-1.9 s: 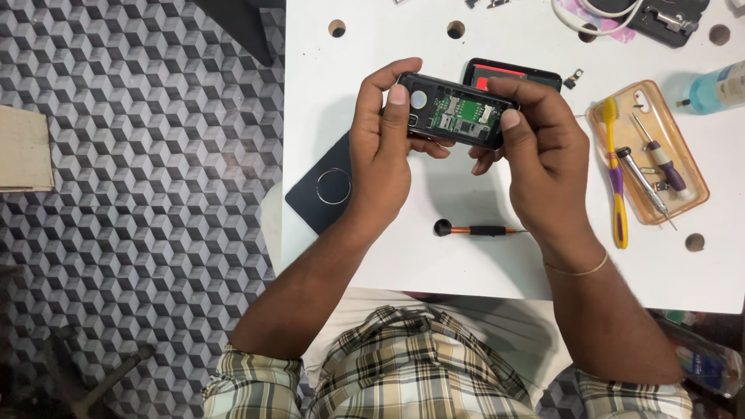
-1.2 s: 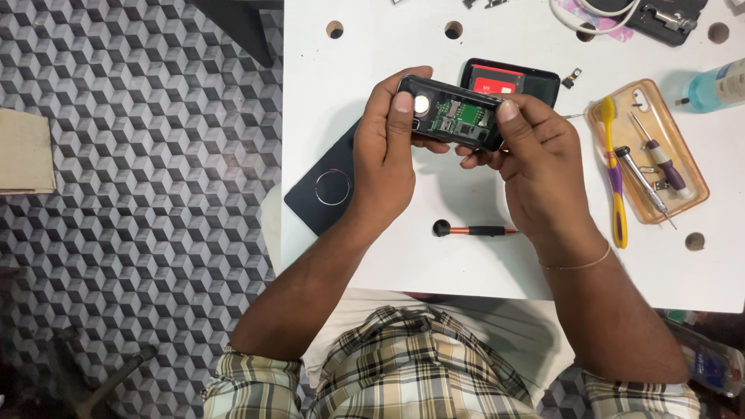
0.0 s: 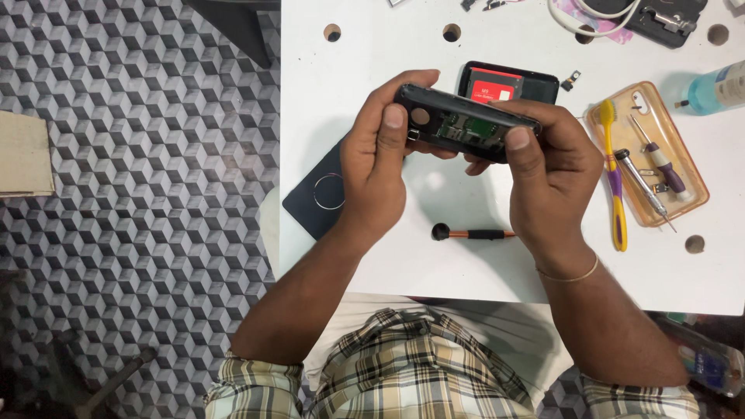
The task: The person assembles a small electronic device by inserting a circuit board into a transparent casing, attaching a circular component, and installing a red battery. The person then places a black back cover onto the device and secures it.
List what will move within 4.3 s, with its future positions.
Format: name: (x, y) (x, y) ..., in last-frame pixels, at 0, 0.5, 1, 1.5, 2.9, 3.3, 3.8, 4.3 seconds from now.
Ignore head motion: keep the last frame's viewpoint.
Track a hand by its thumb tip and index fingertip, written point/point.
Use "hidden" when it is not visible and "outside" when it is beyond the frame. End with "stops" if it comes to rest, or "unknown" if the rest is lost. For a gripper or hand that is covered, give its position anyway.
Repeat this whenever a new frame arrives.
small black keypad phone: (466, 125) (469, 144) (470, 157) (478, 168) (463, 117) stops
left hand: (392, 109)/(428, 85) (412, 146)/(427, 123) (420, 162)/(433, 136) (430, 165)/(446, 137) (415, 113)/(426, 81) (403, 109)/(422, 91) (407, 113)/(425, 110) (411, 113)/(432, 134)
right hand: (517, 133)/(498, 119) (532, 161)/(505, 136) (512, 177)/(506, 149) (520, 185)/(524, 163) (497, 123)/(495, 87) (484, 136)/(490, 94) (526, 112)/(489, 129) (528, 119)/(492, 135)

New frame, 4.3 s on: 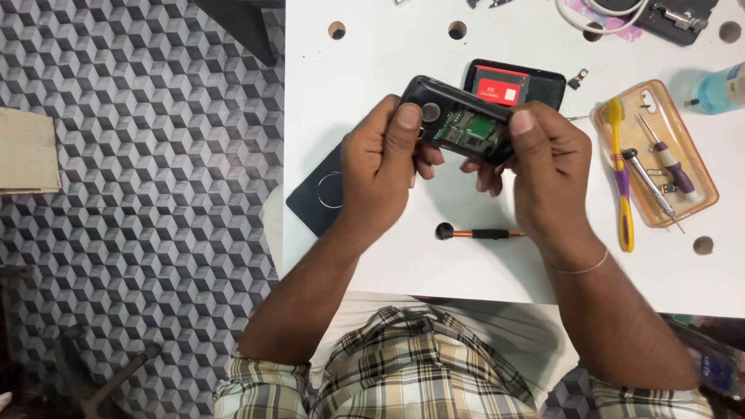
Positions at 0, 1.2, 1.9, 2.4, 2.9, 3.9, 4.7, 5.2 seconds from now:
small black keypad phone: (461, 121) (494, 160) (515, 132) (502, 121) (503, 121) (481, 122) (460, 211) (473, 250)
left hand: (412, 112)/(433, 134) (494, 178)/(471, 177) (484, 172)/(463, 187) (479, 151)/(470, 155) (476, 140)/(460, 156) (443, 128)/(435, 160) (428, 200)/(438, 219) (460, 266)/(450, 276)
right hand: (529, 118)/(493, 134) (534, 111)/(511, 134) (588, 89)/(554, 111) (575, 90)/(532, 110) (574, 78)/(537, 105) (548, 85)/(524, 127) (497, 199)/(494, 229) (494, 182)/(478, 204)

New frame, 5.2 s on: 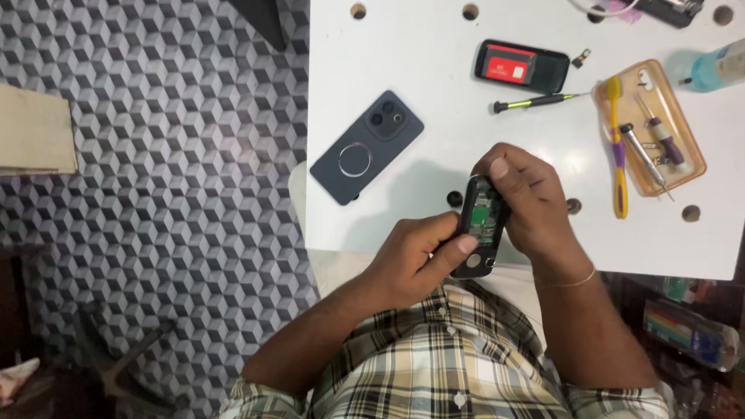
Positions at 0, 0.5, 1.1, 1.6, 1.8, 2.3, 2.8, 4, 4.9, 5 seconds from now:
small black keypad phone: (481, 226) (480, 208) (475, 195) (481, 182) (486, 190) (515, 215) (510, 201) (421, 168) (416, 182) (417, 178)
orange and black screwdriver: (488, 210) (488, 210) (488, 210) (488, 210) (488, 210) (488, 210) hidden (504, 191) (548, 130) (548, 130)
left hand: (469, 240)/(458, 250) (454, 222)/(457, 232) (419, 171)/(445, 150) (452, 167)/(443, 126) (473, 199)/(453, 165) (519, 266)/(498, 241) (485, 218)/(475, 188) (410, 163)/(397, 136) (374, 140)/(442, 126) (370, 144)/(435, 121)
right hand: (503, 161)/(487, 182) (531, 169)/(522, 185) (504, 207)/(513, 202) (517, 194)/(511, 169) (524, 195)/(515, 177) (534, 200)/(527, 188) (547, 200)/(547, 184) (529, 196)/(532, 179) (512, 77)/(521, 48) (512, 78)/(526, 46)

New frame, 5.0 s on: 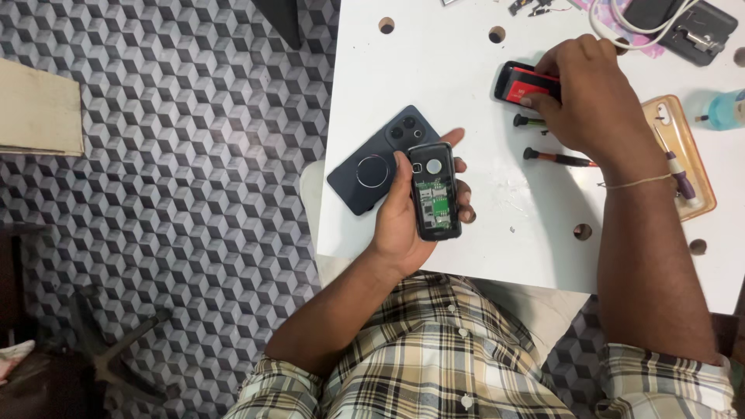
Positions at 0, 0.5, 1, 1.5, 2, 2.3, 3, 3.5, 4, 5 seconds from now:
small black keypad phone: (434, 192) (426, 191) (433, 185) (442, 184) (441, 184) (454, 184) (452, 183) (450, 187) (452, 190) (497, 160)
red battery: (531, 88) (564, 148) (561, 205) (565, 166) (560, 165) (514, 178) (456, 199) (449, 200) (451, 203) (497, 180)
left hand: (393, 155)/(456, 138) (405, 156)/(457, 163) (412, 147)/(461, 154) (408, 149)/(469, 164) (397, 150)/(468, 166) (408, 151)/(484, 170) (401, 150)/(477, 176) (406, 154)/(464, 162) (410, 153)/(473, 170) (484, 166)/(492, 138)
right hand: (532, 102)/(548, 73) (562, 149)/(590, 141) (568, 209)/(561, 170) (582, 169)/(555, 144) (572, 174)/(566, 132) (514, 185)/(531, 145) (460, 212)/(456, 182) (454, 212)/(451, 180) (451, 215)/(454, 187) (530, 161)/(506, 138)

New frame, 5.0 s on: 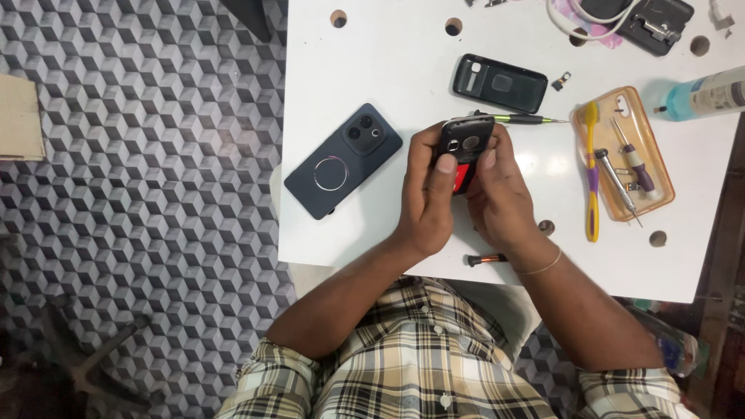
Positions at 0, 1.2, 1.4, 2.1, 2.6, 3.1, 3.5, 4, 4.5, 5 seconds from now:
small black keypad phone: (462, 154) (469, 158) (458, 144) (431, 136) (429, 134) (428, 132) (424, 130) (424, 129) (427, 129) (431, 128)
red battery: (461, 176) (469, 179) (462, 164) (463, 153) (444, 151) (438, 147) (436, 146) (436, 147) stops
left hand: (447, 162)/(456, 131) (456, 166)/(464, 139) (439, 149)/(453, 121) (395, 134)/(430, 113) (382, 133)/(424, 110) (379, 135)/(426, 109) (380, 138)/(419, 109) (386, 141)/(420, 111) (384, 142)/(421, 108) (401, 145)/(426, 111)
right hand: (496, 154)/(472, 130) (479, 160)/(474, 128) (460, 161)/(498, 107) (461, 165)/(472, 124) (440, 189)/(452, 160) (438, 180)/(446, 155) (438, 178)/(446, 157) (442, 178)/(446, 157) (442, 178)/(449, 153) (434, 178)/(443, 148)

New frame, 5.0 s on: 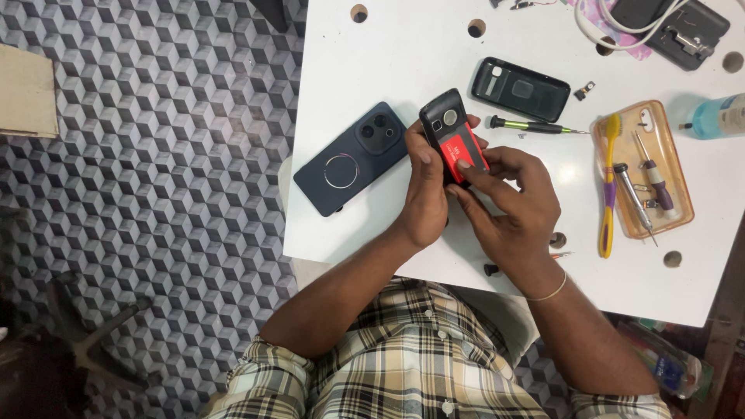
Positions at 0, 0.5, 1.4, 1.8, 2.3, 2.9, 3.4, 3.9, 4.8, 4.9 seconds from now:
small black keypad phone: (453, 139) (452, 137) (449, 124) (450, 153) (426, 167) (447, 166) (453, 170) (453, 170) (456, 164) (458, 163)
red battery: (462, 155) (456, 151) (451, 133) (451, 163) (431, 175) (444, 174) hidden hidden hidden hidden
black phone back cover: (520, 90) (520, 90) (520, 90) (520, 90) (525, 79) (466, 163) (454, 166) (454, 166) (459, 160) (462, 159)
orange and black screwdriver: (496, 269) (496, 269) (552, 268) (602, 193) (549, 234) (549, 234) (549, 234) (549, 234) hidden hidden
left hand: (421, 154)/(447, 120) (450, 142)/(453, 116) (454, 139)/(455, 111) (456, 176)/(452, 140) (431, 185)/(425, 149) (439, 174)/(444, 157) (442, 177)/(446, 164) (439, 177)/(443, 164) (430, 168)/(448, 140) (430, 164)/(449, 137)
right hand: (451, 189)/(464, 160) (464, 173)/(501, 135) (545, 269)/(552, 246) (565, 193)/(570, 180) (542, 80)/(552, 46) (453, 196)/(463, 161) (446, 212)/(452, 171) (447, 207)/(452, 174) (489, 186)/(495, 157) (494, 182)/(499, 157)

